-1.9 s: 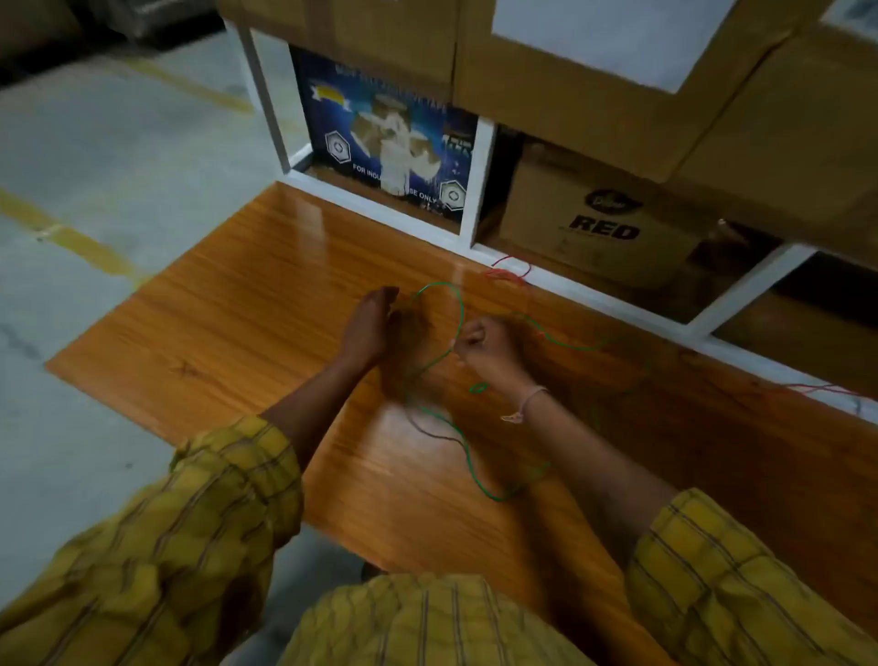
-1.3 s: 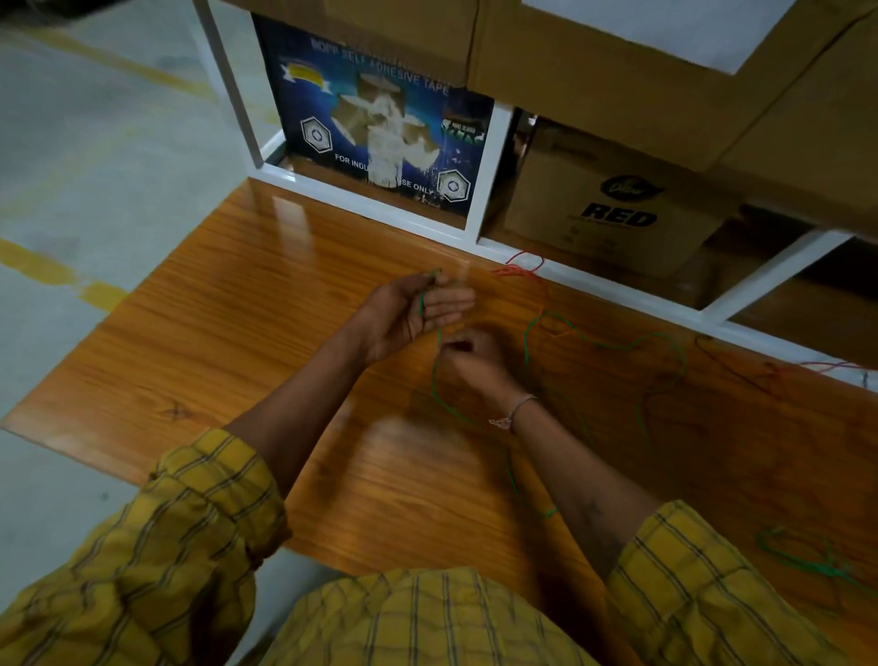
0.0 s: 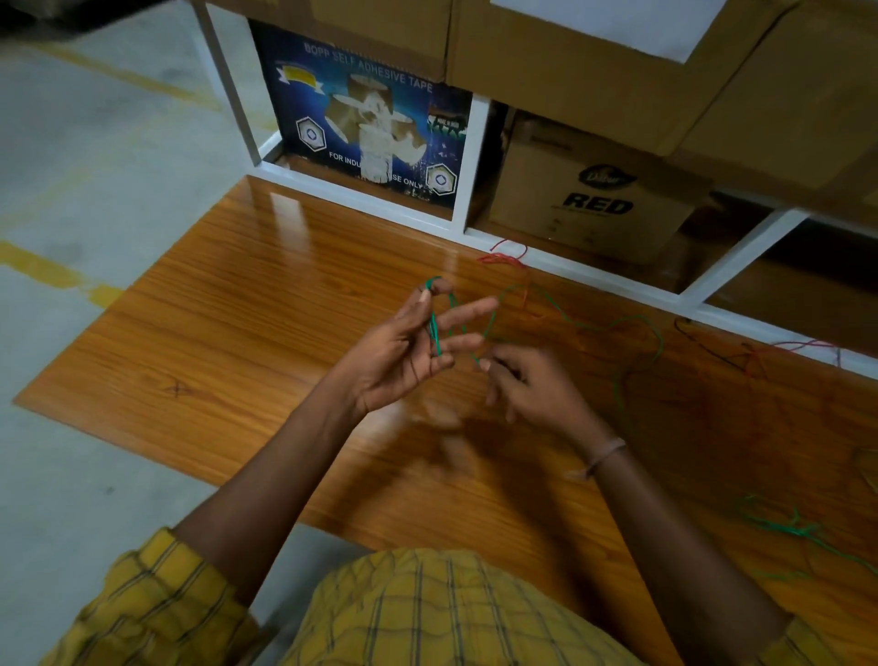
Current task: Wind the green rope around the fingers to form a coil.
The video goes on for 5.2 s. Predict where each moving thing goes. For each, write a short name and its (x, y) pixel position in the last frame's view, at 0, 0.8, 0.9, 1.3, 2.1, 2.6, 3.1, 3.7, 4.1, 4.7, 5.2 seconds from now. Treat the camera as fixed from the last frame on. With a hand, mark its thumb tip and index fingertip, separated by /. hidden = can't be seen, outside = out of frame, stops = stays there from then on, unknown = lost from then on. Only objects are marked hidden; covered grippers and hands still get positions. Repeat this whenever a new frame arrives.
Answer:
green rope: (438, 324) (515, 363) (516, 366) (499, 338) (525, 358) (547, 357) (511, 336) (533, 367) (543, 376) (520, 326) (523, 333)
left hand: (433, 293)/(456, 291) (502, 351)/(535, 361) (509, 355)/(545, 366) (500, 305)/(552, 288) (508, 348)/(520, 335) (538, 377)/(560, 376) (506, 307)/(544, 288) (530, 344)/(554, 347) (555, 363)/(596, 388) (507, 279)/(550, 284) (529, 316)/(538, 307)
right hand: (486, 363)/(488, 384) (575, 301)/(566, 323) (562, 305)/(563, 322) (537, 366)/(526, 392) (605, 357)/(587, 379) (590, 292)/(577, 314) (533, 413)/(537, 433) (616, 335)/(611, 355) (594, 304)/(589, 317) (535, 373)/(529, 407) (576, 368)/(567, 394)

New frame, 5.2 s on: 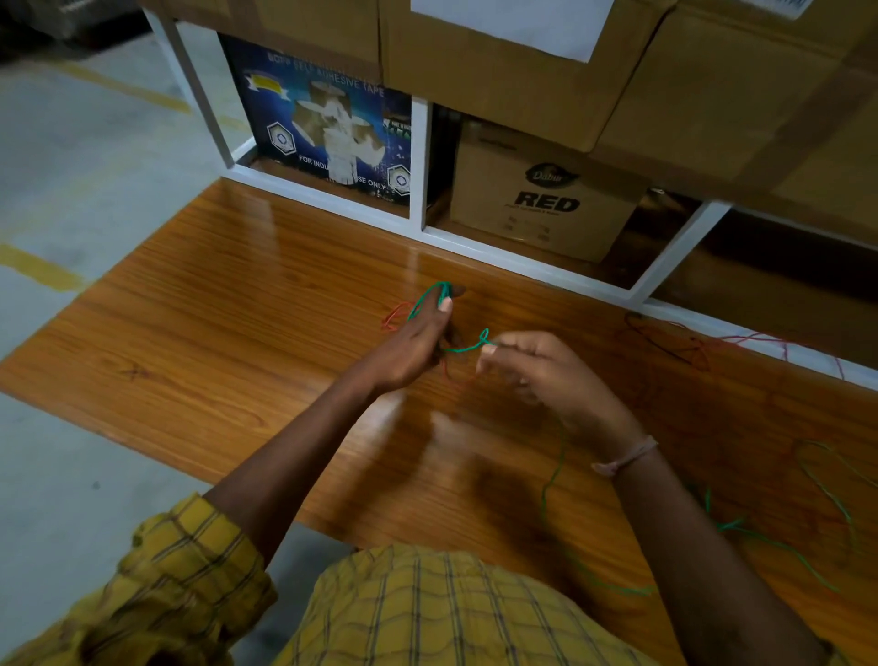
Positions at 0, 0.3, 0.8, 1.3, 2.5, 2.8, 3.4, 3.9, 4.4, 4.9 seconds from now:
green rope: (443, 313) (478, 331) (478, 333) (450, 304) (496, 320) (539, 320) (556, 361) (530, 307) (530, 322) (554, 370)
left hand: (449, 297)/(465, 292) (472, 336)/(484, 344) (470, 339)/(482, 356) (449, 281)/(482, 273) (490, 302)/(514, 285) (541, 330)/(561, 313) (564, 345)/(593, 355) (525, 287)/(549, 275) (530, 325)/(534, 345) (556, 350)/(588, 382)
right hand: (487, 345)/(480, 370) (517, 301)/(505, 328) (519, 279)/(511, 303) (465, 376)/(459, 399) (516, 390)/(509, 406) (565, 414)/(561, 417) (619, 311)/(618, 323) (540, 389)/(528, 404) (601, 370)/(586, 362) (629, 309)/(596, 338)

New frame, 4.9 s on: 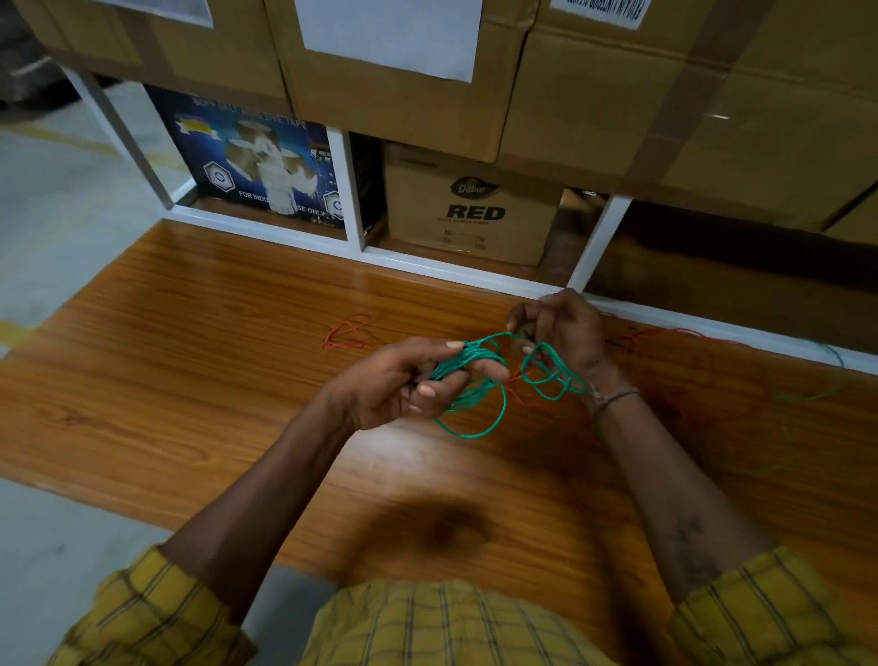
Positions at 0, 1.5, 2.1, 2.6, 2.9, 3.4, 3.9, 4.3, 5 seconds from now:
green rope: (469, 368) (387, 403) (381, 347) (375, 310) (385, 295) (403, 313) (392, 309) (404, 321) (393, 322)
left hand: (463, 348)/(501, 375) (355, 386)/(361, 416) (344, 325)/(361, 338) (353, 276)/(396, 276) (390, 296)/(403, 276) (409, 327)/(407, 343) (401, 319)/(399, 326) (411, 333)/(412, 342) (396, 327)/(404, 339)
right hand: (534, 303)/(509, 333) (473, 310)/(473, 305) (460, 332)/(447, 332) (418, 352)/(404, 365) (401, 399)/(404, 399) (471, 281)/(452, 314) (453, 305)/(450, 325) (474, 288)/(480, 296) (455, 314)/(457, 296)

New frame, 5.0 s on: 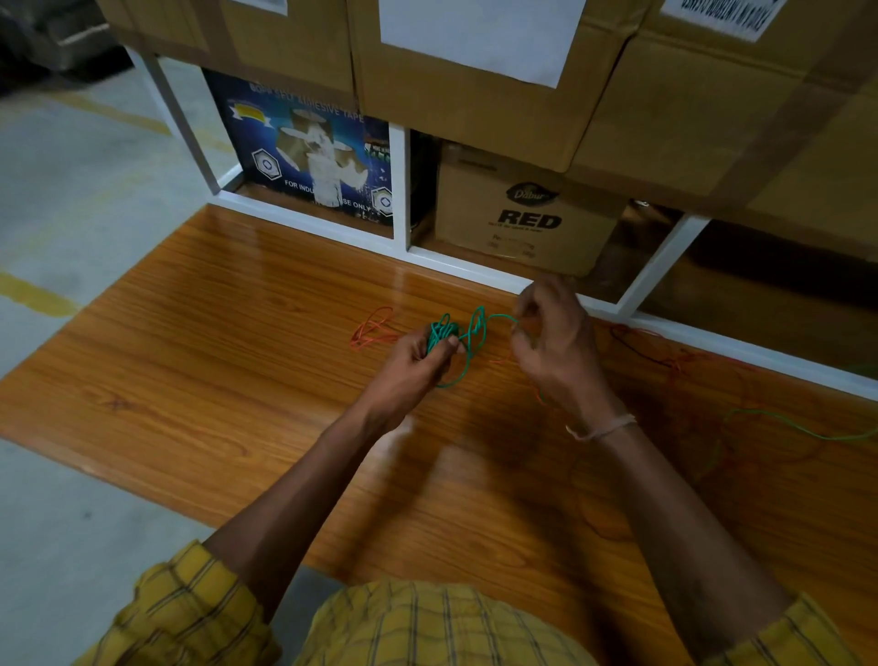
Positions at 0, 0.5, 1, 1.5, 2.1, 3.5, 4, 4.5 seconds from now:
green rope: (450, 335) (463, 334) (469, 357) (445, 329) (455, 369) (467, 357) (470, 363) (463, 331)
left hand: (452, 340)/(460, 353) (461, 337)/(466, 350) (472, 370)/(474, 381) (447, 337)/(452, 349) (457, 378)/(462, 395) (469, 357)/(472, 371) (472, 331)/(483, 346) (471, 309)/(485, 301)
right hand: (516, 331)/(521, 314) (482, 361)/(492, 334) (533, 299)/(532, 318) (512, 296)/(500, 336) (566, 303)/(576, 286) (510, 344)/(503, 362) (495, 360)/(489, 372) (475, 423)/(475, 414)

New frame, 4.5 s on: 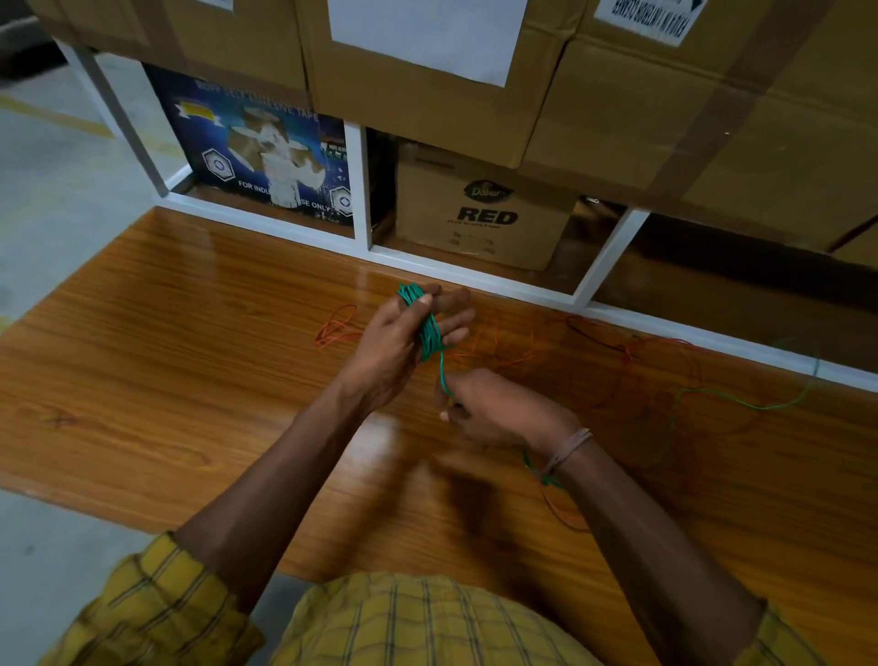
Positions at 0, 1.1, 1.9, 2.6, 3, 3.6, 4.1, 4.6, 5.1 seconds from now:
green rope: (427, 323) (455, 378) (409, 305) (408, 311) (450, 360) (419, 337) (468, 373) (476, 338) (520, 336)
left hand: (433, 301)/(447, 293) (454, 386)/(446, 412) (405, 271)/(440, 281) (427, 322)/(433, 305) (446, 354)/(466, 373) (416, 316)/(433, 311) (459, 357)/(478, 397) (474, 322)/(525, 323) (533, 346)/(534, 379)
right hand: (443, 413)/(442, 404) (524, 293)/(531, 285) (487, 331)/(491, 332) (465, 355)/(473, 383) (496, 277)/(497, 293) (438, 413)/(459, 422) (512, 315)/(515, 323) (500, 365)/(494, 386) (574, 384)/(586, 403)

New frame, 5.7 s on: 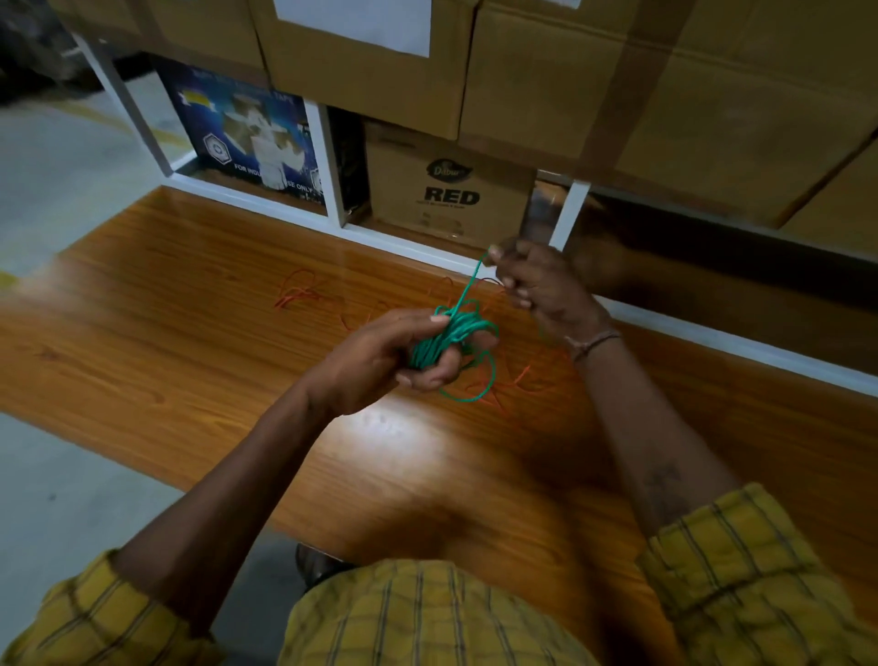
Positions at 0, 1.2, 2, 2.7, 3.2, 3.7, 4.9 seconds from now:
green rope: (451, 341) (440, 325) (426, 275) (446, 295) (434, 293) (446, 296) (460, 329)
left hand: (442, 319)/(472, 350) (437, 312)/(456, 342) (434, 282)/(442, 297) (430, 267)/(471, 288) (413, 257)/(453, 260) (427, 263)/(479, 264) (434, 335)/(459, 344)
right hand: (492, 258)/(490, 266) (508, 215)/(522, 223) (449, 346)/(460, 355) (480, 312)/(480, 326) (465, 323)/(466, 335) (473, 305)/(470, 297) (523, 314)/(503, 284)

